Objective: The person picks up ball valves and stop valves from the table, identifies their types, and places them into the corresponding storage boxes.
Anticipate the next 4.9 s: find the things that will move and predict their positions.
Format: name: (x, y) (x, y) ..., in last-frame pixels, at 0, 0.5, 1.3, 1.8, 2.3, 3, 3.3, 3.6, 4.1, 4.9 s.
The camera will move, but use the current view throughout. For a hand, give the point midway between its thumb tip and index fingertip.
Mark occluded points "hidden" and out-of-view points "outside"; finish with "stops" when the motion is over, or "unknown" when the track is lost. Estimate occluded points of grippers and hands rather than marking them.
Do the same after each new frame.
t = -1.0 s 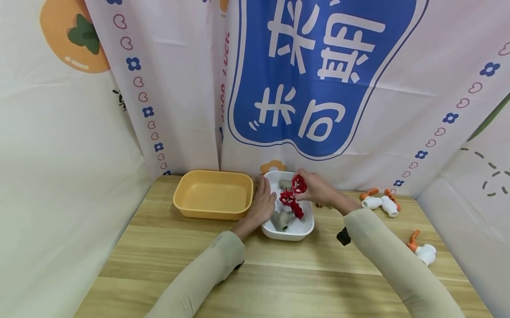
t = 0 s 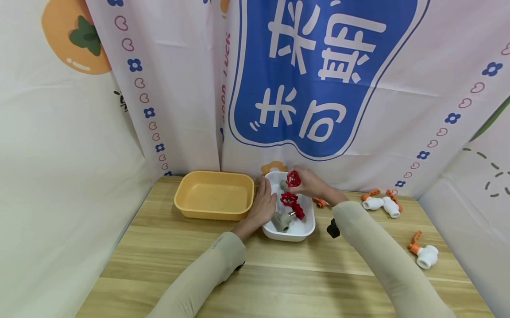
right hand: (281, 183) (276, 184) (280, 178) (287, 179) (296, 179) (309, 183) (314, 187) (317, 189) (317, 193) (313, 195)

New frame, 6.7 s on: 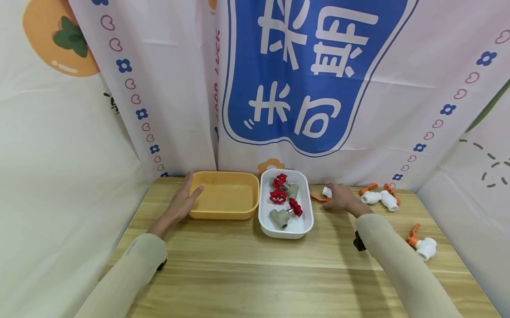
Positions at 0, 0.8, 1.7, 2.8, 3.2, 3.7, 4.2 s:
white ball valve with orange lever: (326, 194) (334, 195) (341, 186) (322, 176) (310, 177) (293, 178) (277, 179)
right hand: (317, 197) (326, 199) (332, 191) (313, 181) (302, 182) (285, 185) (270, 184)

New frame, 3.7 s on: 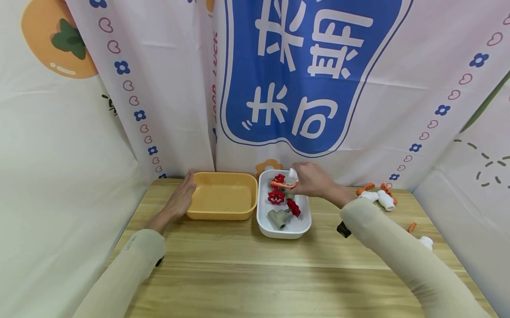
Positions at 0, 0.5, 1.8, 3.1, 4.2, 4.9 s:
white ball valve with orange lever: (291, 178) (275, 179) (245, 181) (233, 195) (235, 202) (238, 203)
right hand: (283, 185) (268, 185) (237, 186) (226, 199) (227, 193) (235, 192)

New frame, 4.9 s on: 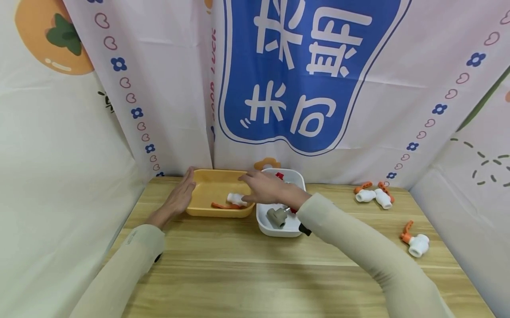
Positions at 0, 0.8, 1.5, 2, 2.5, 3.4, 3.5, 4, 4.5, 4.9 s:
right hand: (234, 190) (250, 190) (272, 192) (291, 196) (311, 199) (347, 208) (351, 209) (371, 217) (387, 230) (398, 240)

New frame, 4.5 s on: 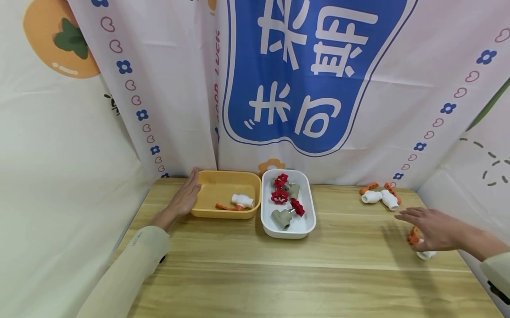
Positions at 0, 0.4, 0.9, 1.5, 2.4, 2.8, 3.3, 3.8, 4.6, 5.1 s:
white ball valve with orange lever: (423, 250) (423, 250) (423, 250) (423, 249) (414, 245) (406, 240) (401, 235) (400, 230) (386, 219) (380, 215)
right hand: (394, 232) (405, 242) (412, 247) (407, 247) (399, 241) (391, 236) (389, 234) (390, 231) (376, 220) (370, 215)

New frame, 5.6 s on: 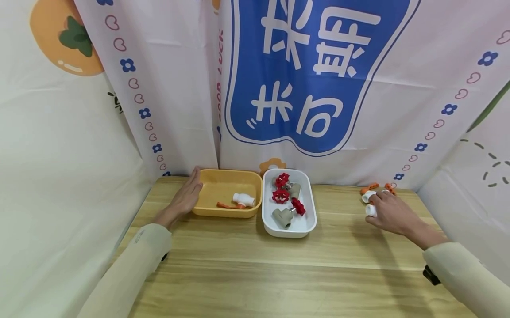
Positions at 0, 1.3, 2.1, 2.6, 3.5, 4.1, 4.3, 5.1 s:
white ball valve with orange lever: (371, 210) (345, 204) (324, 196) (310, 190) (287, 185) (271, 184) (267, 183) (249, 181)
right hand: (361, 209) (336, 203) (316, 197) (302, 192) (279, 186) (264, 184) (258, 183) (243, 182)

